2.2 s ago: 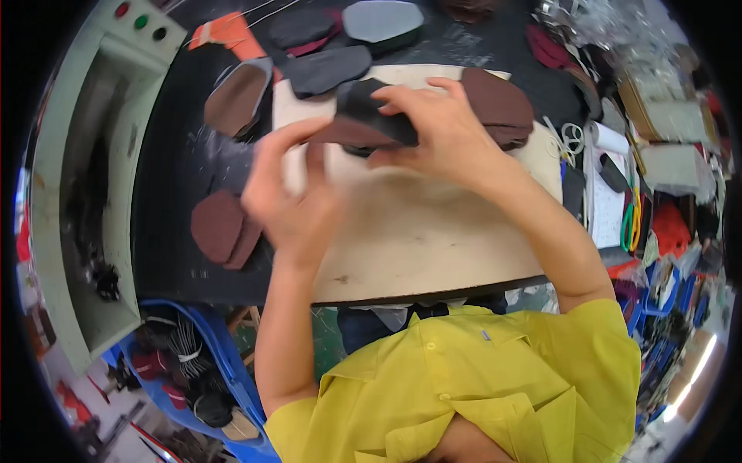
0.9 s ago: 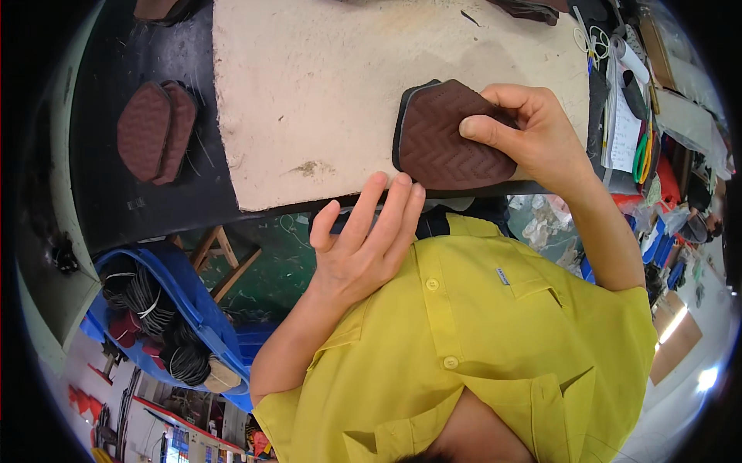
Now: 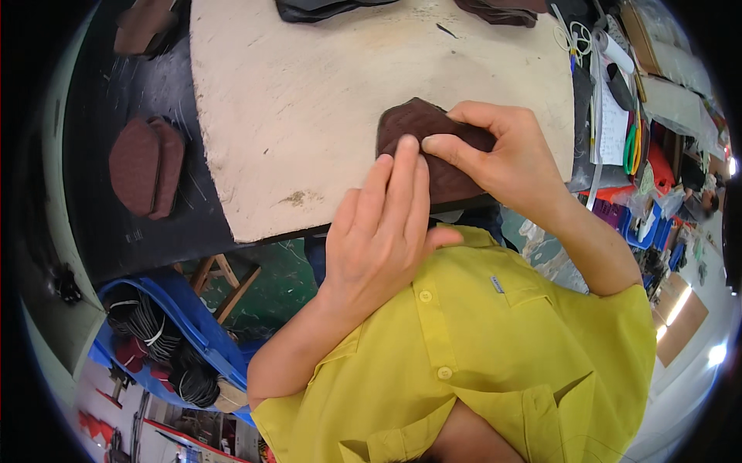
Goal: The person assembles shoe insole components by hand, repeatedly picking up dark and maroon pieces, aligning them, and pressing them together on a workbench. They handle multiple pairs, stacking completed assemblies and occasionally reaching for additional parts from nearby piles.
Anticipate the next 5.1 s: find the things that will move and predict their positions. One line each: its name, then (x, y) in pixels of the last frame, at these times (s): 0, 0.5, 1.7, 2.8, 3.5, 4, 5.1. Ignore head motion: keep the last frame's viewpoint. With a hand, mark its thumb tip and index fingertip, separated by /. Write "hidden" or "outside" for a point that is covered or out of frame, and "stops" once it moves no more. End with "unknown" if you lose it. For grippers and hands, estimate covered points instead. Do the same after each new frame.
maroon quilted piece: (434, 150) (420, 155) (142, 169) stops
black leather piece: (330, 5) (330, 5) outside (399, 127) (399, 127) (399, 127) hidden
maroon quilted piece: (501, 8) (501, 8) (501, 8) outside (435, 147) (434, 143) (416, 145)
left hand: (453, 221)/(411, 165) (458, 230)/(419, 157) (287, 59)/(286, 23) (443, 207)/(422, 146) (401, 215)/(394, 203) (387, 217)/(392, 207) (452, 228)/(417, 136)
right hand: (434, 143)/(445, 130) (468, 147)/(479, 147) outside outside (439, 134)/(434, 132) (436, 128)/(437, 128) (467, 141)/(477, 140)

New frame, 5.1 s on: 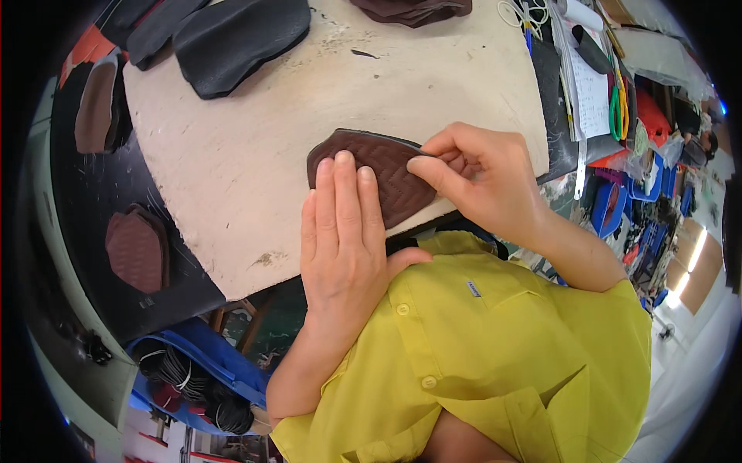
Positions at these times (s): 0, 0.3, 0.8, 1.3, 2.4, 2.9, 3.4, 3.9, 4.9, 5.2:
maroon quilted piece: (371, 176) (370, 181) (259, 256) (135, 255) stops
black leather piece: (240, 42) (240, 42) (240, 42) (235, 33) (304, 177) (304, 177) (304, 177) (304, 177) hidden hidden
maroon quilted piece: (412, 8) (412, 8) (412, 8) (412, 8) outside (363, 211) (366, 180) (362, 183) (354, 183) (352, 189)
left hand: (424, 250)/(367, 171) (427, 271)/(431, 195) (208, 273)/(185, 261) (193, 168)/(172, 147) (393, 235)/(380, 188) (366, 247)/(361, 225) (350, 257)/(355, 239) (358, 262)/(356, 244) (412, 246)/(372, 185) (400, 247)/(375, 190)
right hand: (417, 167)/(430, 160) (409, 169)/(429, 158) (313, 217)/(302, 188) (265, 38)/(264, 30) outside (363, 183)/(361, 171) (359, 165)/(373, 162) (359, 174)/(372, 155) (388, 160)/(405, 149) (390, 169)/(409, 154)

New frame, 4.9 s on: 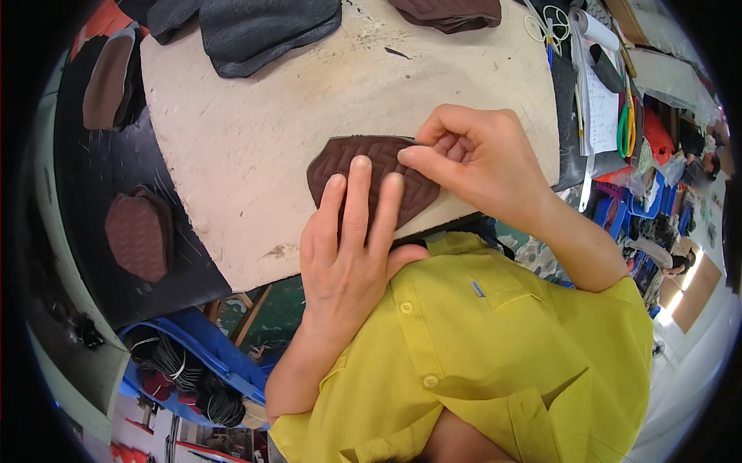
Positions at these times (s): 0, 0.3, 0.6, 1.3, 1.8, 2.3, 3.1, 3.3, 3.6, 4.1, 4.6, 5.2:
maroon quilted piece: (373, 179) (373, 186) (388, 243) (373, 275) (288, 228) (302, 220) (135, 237) stops
black leather piece: (269, 29) (269, 29) (269, 29) (349, 201) (382, 144) (382, 144) (382, 144) (382, 144) (382, 144) (382, 144) (382, 144) (402, 83)
maroon quilted piece: (446, 12) (446, 12) (446, 12) (446, 12) (446, 12) (446, 12) (492, 22) (421, 128) (407, 127) (403, 132) (389, 141) (392, 136)
left hand: (425, 246)/(391, 183) (415, 247)/(398, 188) (361, 249)/(309, 183) (323, 288)/(318, 291) (348, 296)/(274, 234) (329, 255)/(323, 221) (379, 236)/(341, 210) (408, 216)/(375, 198) (408, 223)/(378, 201) (412, 223)/(374, 193) (416, 183)/(373, 119) (423, 196)/(366, 117)
right hand: (410, 159)/(426, 150) (411, 168)/(431, 155) (437, 249)/(453, 211) (368, 150)/(380, 149) (358, 301)/(307, 237) outside outside (418, 107)/(413, 95) (394, 108)/(396, 100) (388, 110)/(395, 91) (433, 120)/(434, 107) (439, 121)/(448, 106)

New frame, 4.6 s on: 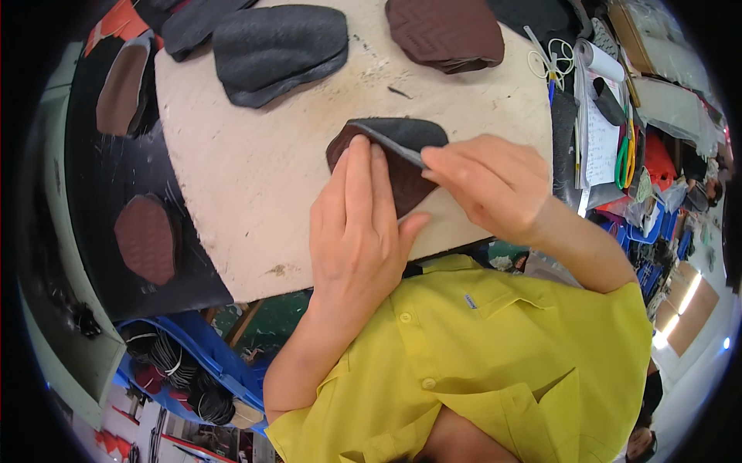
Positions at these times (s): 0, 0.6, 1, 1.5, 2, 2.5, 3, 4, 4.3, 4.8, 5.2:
maroon quilted piece: (388, 174) (390, 171) (365, 260) (146, 243) stops
black leather piece: (279, 49) (279, 49) (279, 49) (266, 35) (350, 190) (313, 203) stops
maroon quilted piece: (445, 30) (445, 30) (445, 30) (445, 30) (445, 30) (445, 27) (440, 17) (393, 202) (381, 195) (378, 206) (374, 207)
left hand: (411, 214)/(374, 154) (414, 230)/(367, 155) (349, 291)/(357, 283) (136, 259)/(108, 258) (369, 267)/(333, 218) (416, 299)/(372, 224) (421, 272)/(387, 193) (405, 263)/(378, 226) (373, 270)/(354, 251) (353, 272)/(354, 257) (357, 270)/(358, 261)
right hand: (429, 160)/(431, 147) (435, 159)/(445, 146) (402, 251)/(377, 247) (304, 48)/(297, 33) (397, 221)/(383, 211) (463, 29)/outside (453, 14)/outside (391, 184)/(376, 176) (376, 178)/(380, 174) (372, 193)/(382, 190) (370, 192)/(382, 187)

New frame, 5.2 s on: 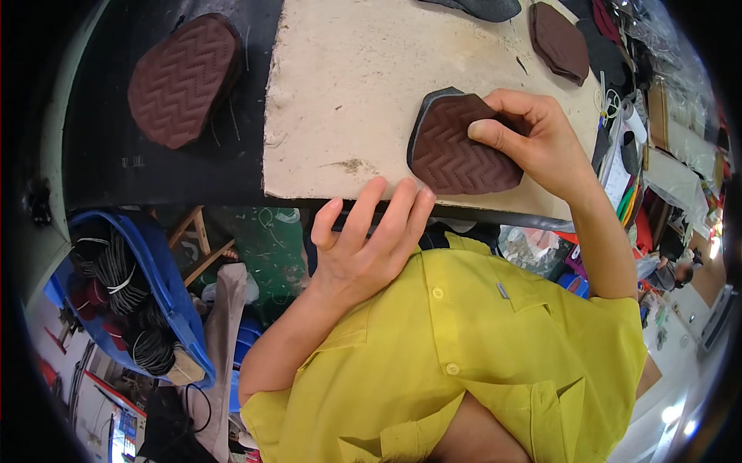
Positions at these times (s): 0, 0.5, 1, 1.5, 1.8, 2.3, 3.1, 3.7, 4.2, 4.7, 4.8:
black leather piece: (424, 106) (424, 106) (424, 106) (424, 106) (424, 106) (477, 108) hidden hidden hidden hidden hidden
maroon quilted piece: (464, 146) (462, 146) (457, 147) (463, 141) (461, 146) (461, 145) (422, 195) (179, 80) stops
maroon quilted piece: (559, 43) (559, 43) (559, 43) (559, 43) (559, 43) (559, 43) (559, 43) (545, 39) (490, 151) (463, 157) (462, 153)
left hand: (408, 210)/(420, 198) (426, 218)/(429, 183) (429, 218)/(426, 182) (448, 172)/(441, 134) (474, 225)/(446, 136) (458, 210)/(467, 143) (348, 188)/(294, 110) (459, 217)/(454, 138) (466, 223)/(462, 153) (426, 216)/(408, 191) (423, 216)/(408, 192)
right hand: (471, 128)/(475, 132) (470, 136)/(477, 125) (466, 137)/(474, 125) (488, 159)/(499, 142) (491, 143)/(499, 145) (492, 158)/(508, 150) (537, 171)/(547, 164) (557, 44)/(573, 22) (520, 130)/(505, 126) (474, 140)/(473, 140) (469, 138)/(470, 139)

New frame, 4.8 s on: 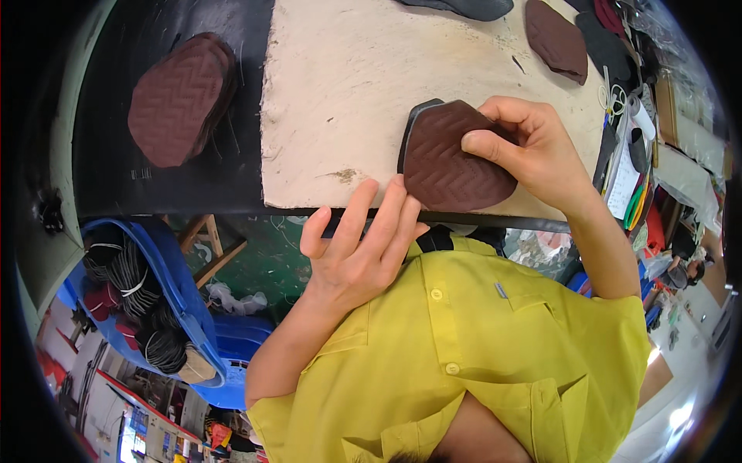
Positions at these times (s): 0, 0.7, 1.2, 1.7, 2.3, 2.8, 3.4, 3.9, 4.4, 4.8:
black leather piece: (414, 116) (414, 116) (414, 116) (414, 116) (439, 155) (460, 191) hidden hidden hidden hidden
maroon quilted piece: (458, 157) (454, 153) (453, 152) (443, 151) (431, 158) (444, 201) (173, 111) stops
black leather piece: (461, 8) (461, 8) (461, 8) (461, 8) (461, 8) (461, 8) outside outside (454, 145) (451, 148)
maroon quilted piece: (556, 42) (556, 42) (556, 42) (556, 42) (556, 42) (556, 42) (556, 42) (556, 42) (556, 42) (533, 35)
left hand: (421, 222)/(405, 198) (395, 220)/(405, 205) (426, 221)/(413, 187) (471, 218)/(436, 144) (467, 233)/(470, 162) (428, 206)/(437, 191) (145, 128)/(121, 119) (405, 39)/outside (463, 245)/(465, 134) (453, 240)/(456, 137)
right hand: (463, 142)/(465, 143) (462, 140)/(462, 135) (457, 139)/(466, 131) (466, 148)/(476, 135) (482, 147)/(493, 147) (478, 215)/(484, 188) (453, 3)/outside (520, 14)/outside (527, 144)/(525, 135) (540, 49)/(557, 22)

